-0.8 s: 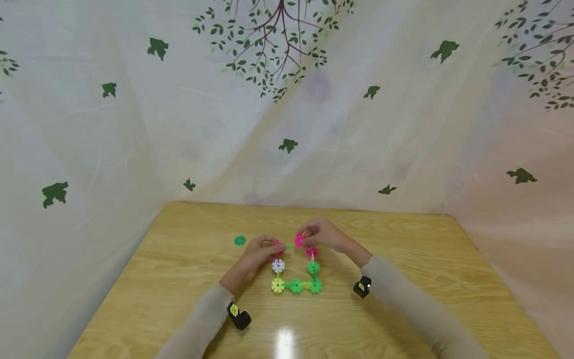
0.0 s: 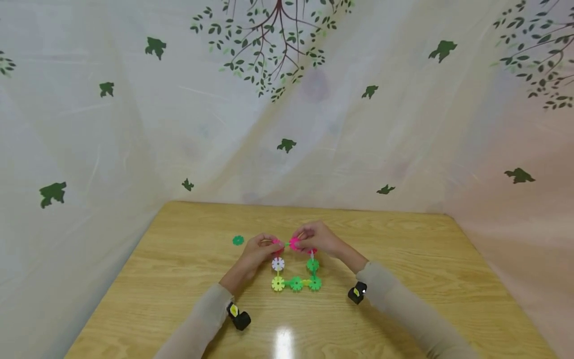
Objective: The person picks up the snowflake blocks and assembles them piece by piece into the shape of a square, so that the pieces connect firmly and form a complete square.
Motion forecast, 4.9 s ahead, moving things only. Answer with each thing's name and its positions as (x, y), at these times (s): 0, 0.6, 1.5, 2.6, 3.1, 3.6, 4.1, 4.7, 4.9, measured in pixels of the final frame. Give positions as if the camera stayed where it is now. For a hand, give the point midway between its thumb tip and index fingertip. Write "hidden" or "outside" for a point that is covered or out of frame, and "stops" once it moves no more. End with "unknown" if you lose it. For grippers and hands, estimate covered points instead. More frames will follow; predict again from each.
pink snowflake block: (294, 243) (294, 244) (293, 243) (287, 249) (289, 254) stops
dark green snowflake block: (238, 240) (238, 240) (238, 240) (238, 240) (238, 240) (237, 239) (254, 235) (259, 234) (264, 233)
left hand: (282, 242) (286, 242) (283, 242) (277, 247) (278, 250) stops
right hand: (295, 241) (296, 241) (294, 240) (287, 226) (262, 221) (244, 237) (258, 234) (260, 234) (265, 234)

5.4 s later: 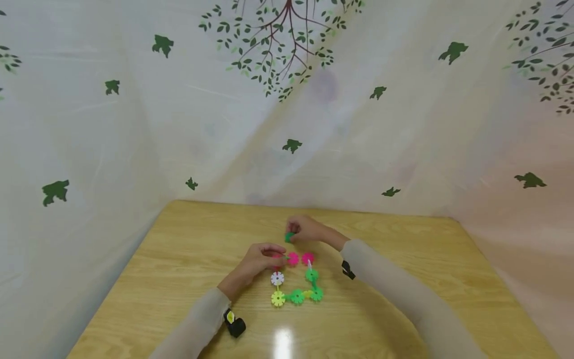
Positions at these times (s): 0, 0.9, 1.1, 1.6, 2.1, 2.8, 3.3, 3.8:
pink snowflake block: (293, 259) (292, 243) (291, 241) (294, 233) (294, 228) stops
dark green snowflake block: (289, 237) (302, 238) (303, 238) (303, 230) (304, 225) (300, 227) stops
multicolored snowflake block frame: (295, 278) (294, 265) (294, 263) (295, 255) (294, 249) stops
left hand: (287, 257) (285, 244) (285, 242) (288, 234) (291, 226) stops
right hand: (290, 237) (305, 239) (305, 239) (305, 231) (304, 227) (302, 229) stops

